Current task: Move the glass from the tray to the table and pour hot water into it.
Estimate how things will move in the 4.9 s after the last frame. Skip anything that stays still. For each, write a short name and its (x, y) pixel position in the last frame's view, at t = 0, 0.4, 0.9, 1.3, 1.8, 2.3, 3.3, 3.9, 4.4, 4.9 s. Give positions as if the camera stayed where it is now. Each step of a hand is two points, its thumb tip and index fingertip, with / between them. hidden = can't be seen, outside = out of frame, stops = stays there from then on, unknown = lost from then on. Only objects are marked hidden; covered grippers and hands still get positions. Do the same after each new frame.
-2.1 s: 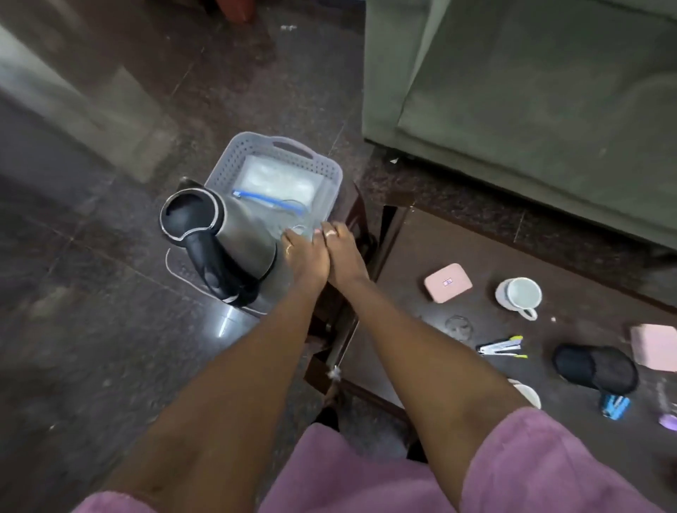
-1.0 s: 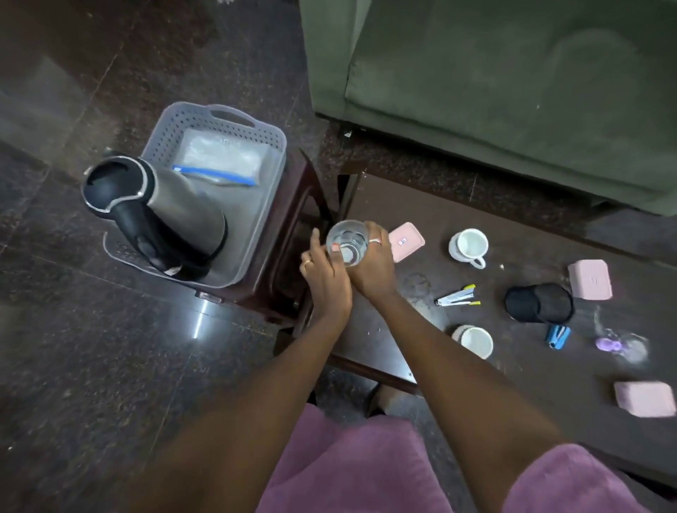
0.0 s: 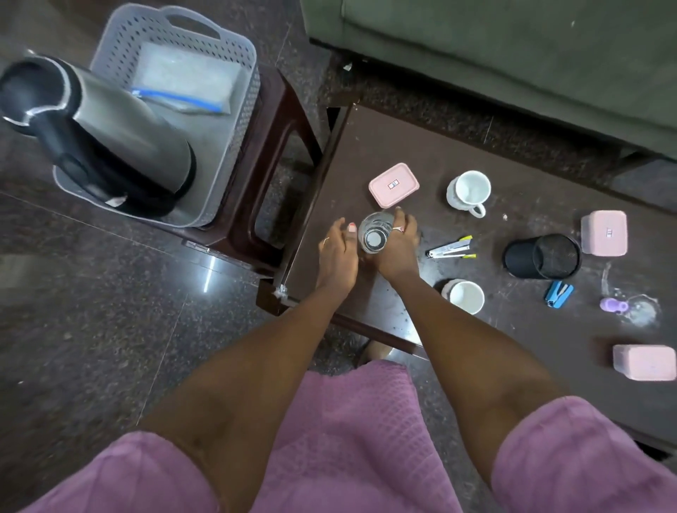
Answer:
steel electric kettle: (104, 137) (104, 137) (81, 127) (68, 93) (275, 90) (452, 265) (412, 298) (408, 301) (413, 300) (418, 303)
left hand: (347, 225)/(340, 217) (167, 150)/(162, 129) (23, 167)/(18, 166) (36, 126)/(37, 122) (233, 146)/(212, 110) (347, 239)/(340, 210) (368, 261)/(374, 206) stops
right hand: (362, 250)/(393, 215) (215, 197)/(223, 194) (70, 195)/(79, 185) (44, 116)/(37, 104) (282, 96)/(292, 78) (485, 285)/(491, 277) (440, 312)/(445, 296) (428, 305)/(429, 292) (432, 296)/(439, 281) (439, 297)/(443, 288)

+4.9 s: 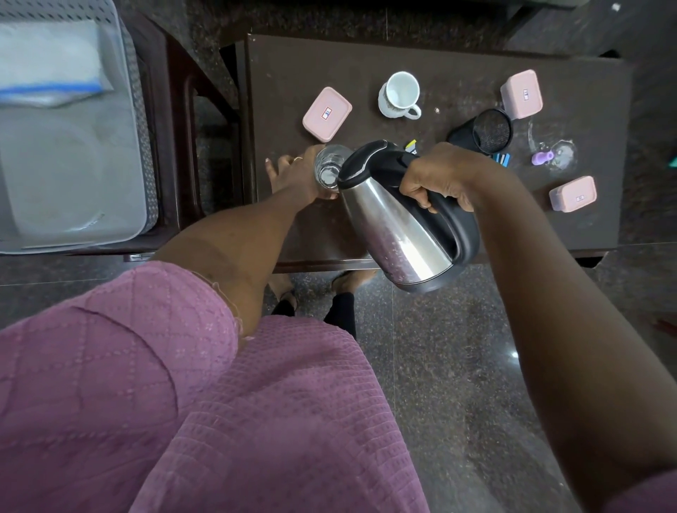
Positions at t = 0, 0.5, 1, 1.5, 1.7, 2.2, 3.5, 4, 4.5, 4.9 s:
steel electric kettle: (405, 217) (412, 215) (412, 217) (413, 215) (415, 213) (411, 211) (413, 217) (416, 215) (418, 214) (422, 214)
right hand: (425, 202)/(427, 192) (428, 200)/(431, 192) (425, 199)/(428, 192) (430, 199)/(431, 196) (433, 198)/(433, 196) (429, 193)/(427, 191) (425, 191)/(426, 189) (437, 192)/(434, 192) (441, 190)/(440, 195) (442, 187)/(437, 194)

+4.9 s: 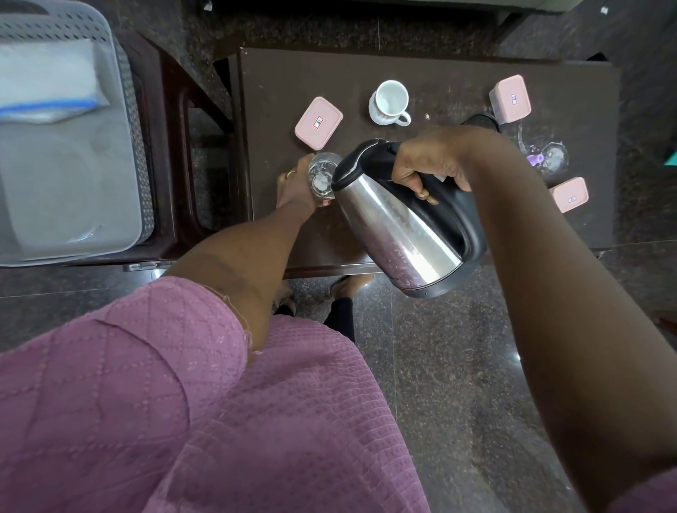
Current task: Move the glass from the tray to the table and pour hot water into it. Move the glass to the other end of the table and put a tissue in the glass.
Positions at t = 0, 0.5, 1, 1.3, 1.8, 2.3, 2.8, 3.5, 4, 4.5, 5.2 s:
steel electric kettle: (406, 219) (405, 220) (407, 221) (408, 221) (411, 221) (408, 223) (398, 222) (280, 153) (44, 117) (69, 165) (41, 212)
left hand: (327, 197)/(311, 156) (328, 198)/(311, 156) (328, 198)/(311, 157) (328, 197)/(311, 156) (329, 196)/(311, 156) (328, 197)/(310, 157) (319, 195)/(298, 153) (117, 173)/(120, 167) outside (4, 267)/outside (193, 208)/(192, 197)
right hand: (425, 192)/(420, 199) (394, 180)/(398, 186) (391, 177)/(395, 183) (394, 177)/(397, 183) (425, 185)/(418, 193) (416, 187)/(408, 194) (418, 210)/(412, 205) (315, 190)/(318, 168) (26, 178)/(14, 150) (37, 206)/(24, 188) (234, 182)/(230, 133)

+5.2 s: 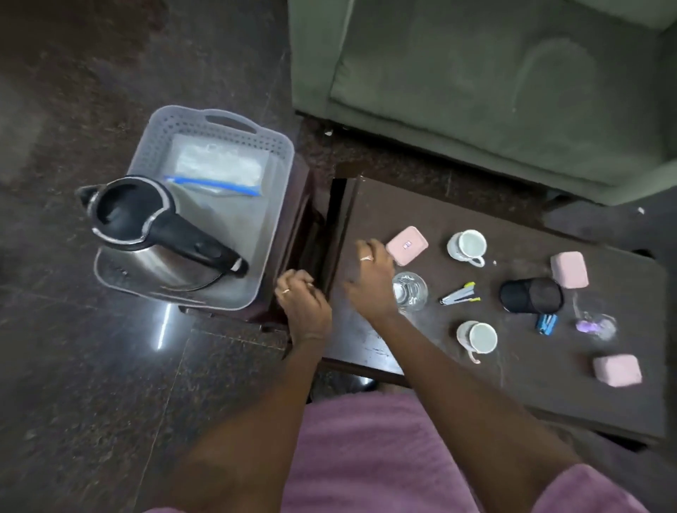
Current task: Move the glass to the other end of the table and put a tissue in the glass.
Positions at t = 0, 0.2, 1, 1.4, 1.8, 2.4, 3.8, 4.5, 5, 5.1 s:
clear drinking glass: (408, 291) (395, 288) (517, 253) (520, 240) (508, 242) (529, 245) (518, 242) stops
clear zip bag with blue seal: (217, 167) (217, 167) (217, 167) (217, 167) (217, 167) (217, 167) (202, 151) (450, 249) (543, 285) (544, 282)
left hand: (307, 292)/(310, 284) (357, 285)/(361, 271) (521, 242)/(514, 244) (525, 222)/(521, 230) (515, 227)/(511, 234) (498, 213)/(495, 211) (227, 160)/(220, 162) (426, 246)/(394, 221) (525, 250)/(533, 244) (531, 253)/(535, 247)
right hand: (345, 281)/(355, 244) (379, 305)/(396, 258) (516, 267)/(519, 232) (522, 260)/(536, 216) (514, 252)/(526, 224) (504, 233)/(517, 208) (249, 160)/(247, 155) (504, 252)/(494, 241) (612, 289)/(597, 289) (611, 292)/(596, 287)

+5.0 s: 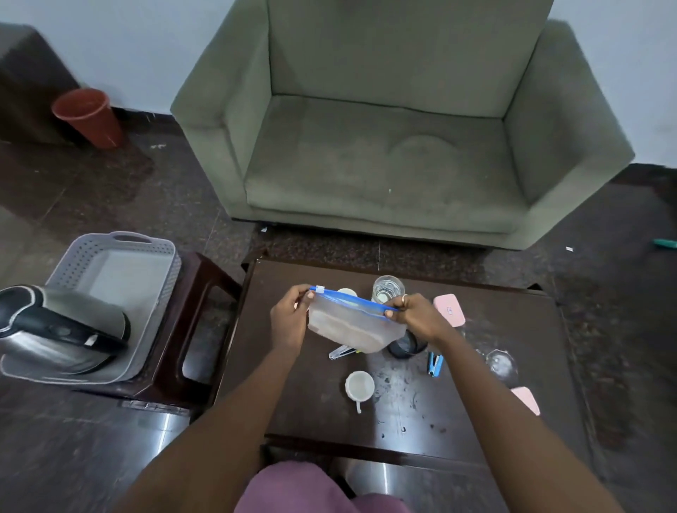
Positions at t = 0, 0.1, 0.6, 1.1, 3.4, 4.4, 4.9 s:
clear zip bag with blue seal: (353, 322) (356, 319) (339, 329) (335, 323) (360, 352) (353, 340) (354, 338)
white tissue: hidden hidden hidden hidden hidden (415, 321) (427, 347)
left hand: (309, 294)/(314, 289) (315, 296)/(318, 291) (325, 303)/(328, 303) (299, 294)/(302, 291) (341, 345)/(345, 329) (331, 329)/(329, 332) (331, 328)/(330, 332)
right hand: (387, 314)/(379, 316) (389, 317)/(383, 316) (330, 307)/(331, 305) (370, 338)/(375, 335) (351, 349)/(352, 348) (421, 334)/(417, 321) (428, 352)/(438, 350)

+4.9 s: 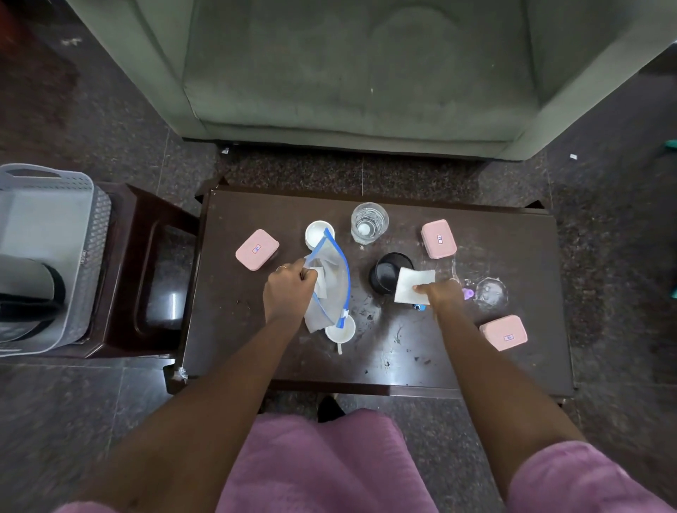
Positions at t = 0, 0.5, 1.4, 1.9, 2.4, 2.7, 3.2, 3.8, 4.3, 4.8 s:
clear zip bag with blue seal: (328, 283) (335, 275) (340, 275) (337, 282) (316, 290) (296, 277) (291, 287) (301, 286) (299, 279) (289, 281)
white tissue: (414, 286) (401, 266) (387, 262) (384, 277) stops
left hand: (299, 274)/(299, 278) (308, 264)/(308, 268) (311, 268)/(312, 273) (314, 270)/(314, 277) (302, 259)/(311, 248) (269, 264)/(273, 252) (267, 251)/(272, 247) (265, 246)/(271, 243) (247, 235)/(249, 231) (226, 234)/(223, 223)
right hand: (414, 290)/(426, 286) (411, 267)/(411, 257) (403, 266)/(403, 260) (405, 246)/(412, 248) (333, 284)/(337, 283) (311, 261)/(317, 250) (291, 253)/(298, 232) (335, 253)/(338, 249) (355, 237)/(355, 234) (316, 274)/(317, 266)

